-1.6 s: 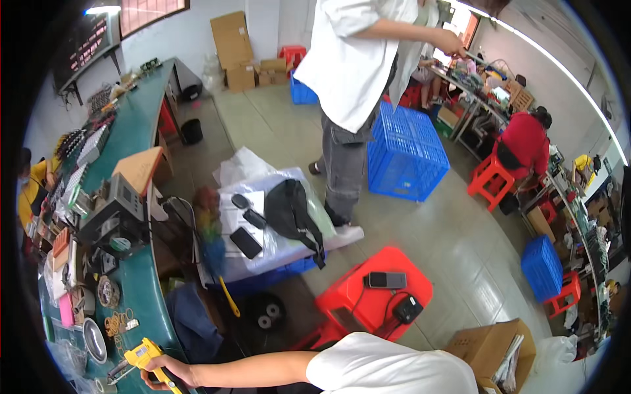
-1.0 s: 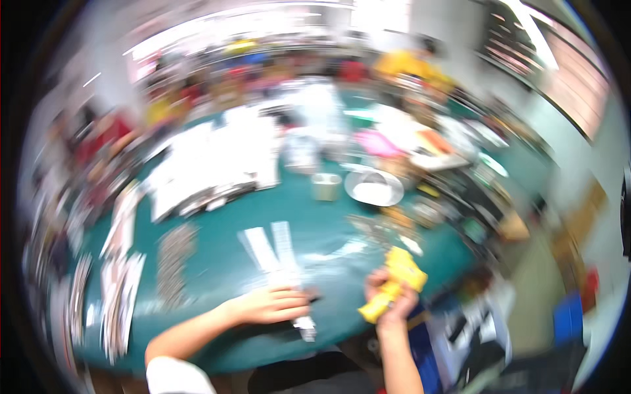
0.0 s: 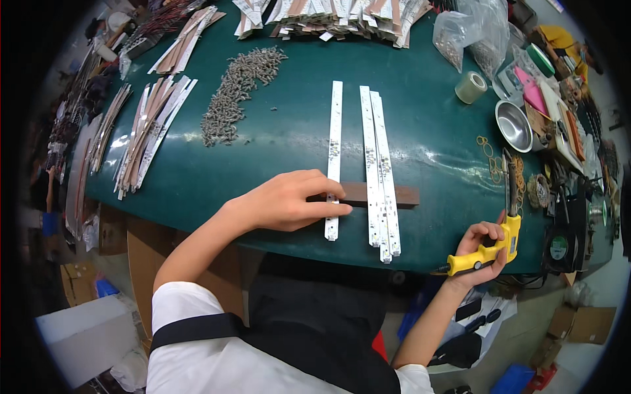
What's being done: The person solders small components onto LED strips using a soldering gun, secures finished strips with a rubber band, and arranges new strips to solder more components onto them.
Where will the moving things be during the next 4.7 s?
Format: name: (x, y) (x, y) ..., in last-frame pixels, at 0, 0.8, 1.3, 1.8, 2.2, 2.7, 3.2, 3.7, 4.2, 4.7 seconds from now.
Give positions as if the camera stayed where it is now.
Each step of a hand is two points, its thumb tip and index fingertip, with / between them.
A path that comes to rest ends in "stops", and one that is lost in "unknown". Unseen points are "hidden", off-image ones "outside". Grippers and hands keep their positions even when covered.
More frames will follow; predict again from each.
yellow soldering gun: (507, 234) (500, 256) (408, 241) (441, 246) (387, 218) (374, 251) (398, 262) (401, 255) (447, 272) (457, 256)
white LED strip: (334, 160) (336, 171) (333, 158) (336, 159) hidden hidden hidden (332, 155) (334, 174) (334, 174)
white LED strip: (371, 165) (371, 165) (366, 166) (356, 159) (352, 163) (347, 168) (342, 173) (348, 156) (346, 168) (346, 168)
white LED strip: (380, 174) (380, 174) (380, 174) (392, 182) (355, 130) (355, 130) (355, 130) (366, 184) (360, 176) (360, 176)
white LED strip: (386, 172) (386, 172) (386, 172) (410, 178) (385, 174) stops
left hand: (327, 213)/(347, 210) (313, 232)/(335, 228) (363, 220)/(378, 184) (374, 219)/(390, 181) (331, 186)/(351, 167) (301, 191)/(318, 147) unknown
right hand: (505, 251)/(504, 211) (480, 265)/(496, 232) (388, 253)/(439, 217) (422, 254)/(468, 227) (363, 236)/(426, 207) (359, 259)/(410, 227) (373, 265)/(427, 241) (377, 260)/(428, 237) (419, 271)/(470, 244) (443, 279)/(441, 232)

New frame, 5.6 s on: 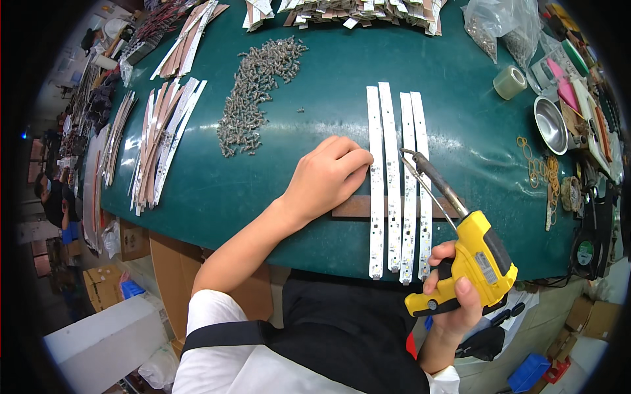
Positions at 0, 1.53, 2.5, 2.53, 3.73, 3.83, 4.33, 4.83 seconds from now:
yellow soldering gun: (480, 251) (480, 224) (470, 251) (469, 250) (459, 242) (457, 242) (487, 251) (498, 254)
left hand: (361, 166)/(366, 161) (371, 171)/(375, 165) (361, 167)/(361, 155) (361, 168)/(362, 155) (365, 167)/(363, 160) (365, 168)/(364, 161) (363, 168)/(363, 160) (299, 114)/(300, 106)
right hand: (463, 279)/(460, 231) (462, 258)/(468, 214) (451, 272)/(458, 228) (449, 272)/(456, 227) (438, 266)/(440, 228) (435, 266)/(438, 229) (460, 274)/(477, 221) (477, 277)/(484, 232)

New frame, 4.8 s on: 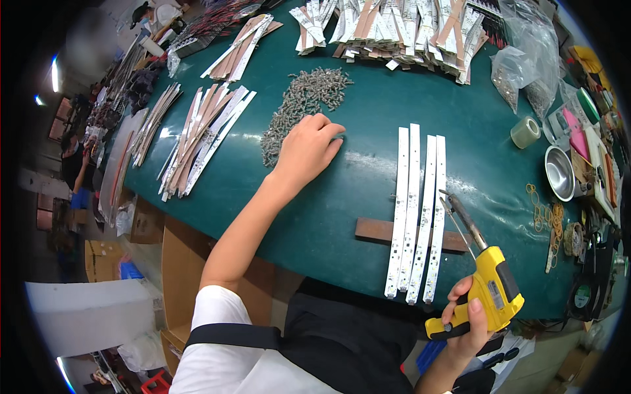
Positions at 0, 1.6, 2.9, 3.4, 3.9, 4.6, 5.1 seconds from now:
yellow soldering gun: (495, 282) (490, 283) (468, 263) (471, 264) (511, 287) stops
white LED strip: (400, 212) (394, 217) (376, 206) stops
small gray component: (342, 136) (406, 189) (407, 192) (409, 192) (411, 194) hidden hidden
left hand: (337, 140)/(338, 133) (398, 187)/(401, 184) (401, 193)/(401, 187) (401, 194)/(401, 188) (403, 198)/(407, 185) (323, 138)/(328, 131) (319, 111)/(319, 107)
right hand: (474, 299)/(485, 263) (468, 300)/(480, 262) (441, 280)/(459, 244) (447, 280)/(457, 253) (485, 300)/(498, 267) (494, 301)/(502, 270) (490, 301)/(502, 270)

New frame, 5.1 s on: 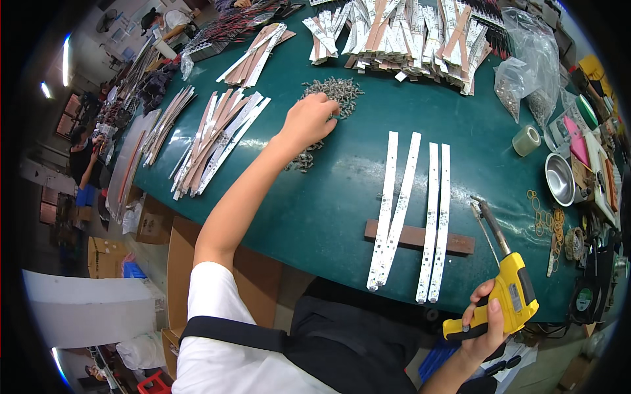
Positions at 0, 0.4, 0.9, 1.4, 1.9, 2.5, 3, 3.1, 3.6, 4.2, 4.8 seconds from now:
yellow soldering gun: (513, 288) (513, 290) (511, 292) (510, 292) (508, 293) (482, 273) (495, 282) (494, 283) (472, 298) (502, 295) (497, 295)
small gray component: hidden hidden hidden (348, 125) (349, 132) (442, 273) (460, 280) (458, 280) (447, 288) (428, 207) (426, 209)
left hand: (332, 120)/(332, 116) (342, 117)/(340, 113) (342, 115)/(343, 108) (346, 126)/(345, 124) (345, 133)/(345, 128) (434, 275)/(438, 256) (359, 173)/(361, 166) (331, 157)/(334, 149) (440, 293)/(448, 272) (421, 205)/(427, 201) (418, 208)/(422, 206)

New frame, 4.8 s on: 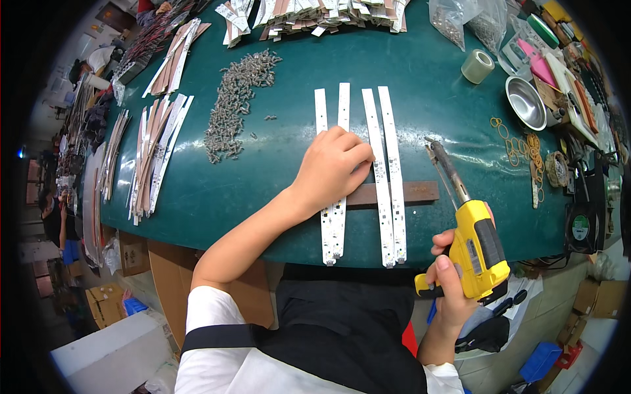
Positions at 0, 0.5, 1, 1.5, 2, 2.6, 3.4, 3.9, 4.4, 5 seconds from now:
yellow soldering gun: (477, 244) (452, 231) (455, 227) (461, 230) (497, 234) (497, 237) (495, 242) (486, 240) (484, 237) (475, 237)
white LED strip: (381, 176) (381, 176) (381, 176) (381, 176) (356, 170) (361, 189) stops
left hand: (364, 163)/(367, 159) (361, 165)/(364, 154) (362, 163)/(363, 156) (363, 163)/(363, 155) (360, 206)/(364, 186) (268, 114)/(267, 107) (383, 150)/(387, 145) (386, 152)/(386, 146) (382, 155)/(383, 149) (380, 159)/(383, 153)
right hand: (442, 257)/(475, 211) (425, 248)/(443, 202) (427, 247)/(436, 211) (434, 249)/(443, 214) (469, 251)/(482, 215) (469, 255)/(484, 216) (466, 258)/(487, 215) (461, 255)/(472, 219) (456, 253)/(469, 214) (450, 252)/(464, 211)

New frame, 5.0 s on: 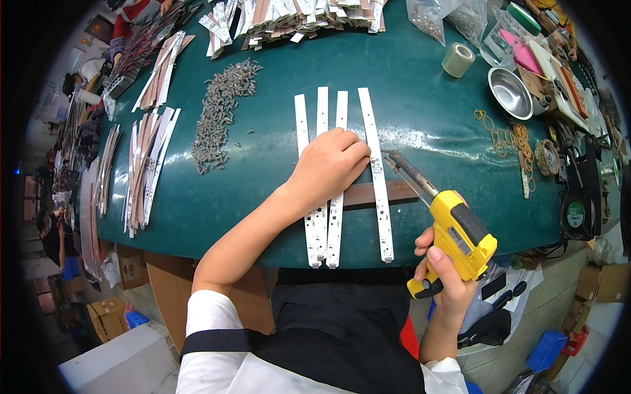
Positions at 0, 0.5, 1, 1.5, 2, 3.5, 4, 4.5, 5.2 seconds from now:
yellow soldering gun: (459, 230) (449, 218) (451, 215) (494, 209) (443, 206) (491, 196) (493, 208) (538, 202) (553, 204)
white LED strip: (310, 219) (310, 219) (310, 219) (310, 219) (309, 175) (135, 168) (133, 174) hidden hidden
white LED strip: (322, 212) (322, 212) (322, 212) (322, 212) (323, 173) (143, 167) (139, 173) hidden hidden
white LED strip: (336, 202) (336, 202) (336, 202) (336, 202) (341, 177) (148, 167) (143, 172) hidden hidden
white LED strip: (379, 173) (379, 173) (379, 173) (379, 173) (372, 167) (158, 160) (151, 170) hidden hidden
left hand: (361, 160)/(363, 154) (359, 161)/(360, 152) (360, 161)/(361, 152) (328, 151)/(323, 132) (338, 234)/(318, 215) (150, 182)/(128, 161) (137, 196)/(121, 182) (163, 124)/(161, 110) outside
right hand: (433, 247)/(447, 205) (422, 240)/(437, 193) (422, 239)/(435, 191) (474, 229)/(471, 190) (430, 228)/(420, 194) (485, 210)/(475, 187) (488, 222)/(479, 196) (540, 214)/(531, 190) (550, 213)/(536, 229)

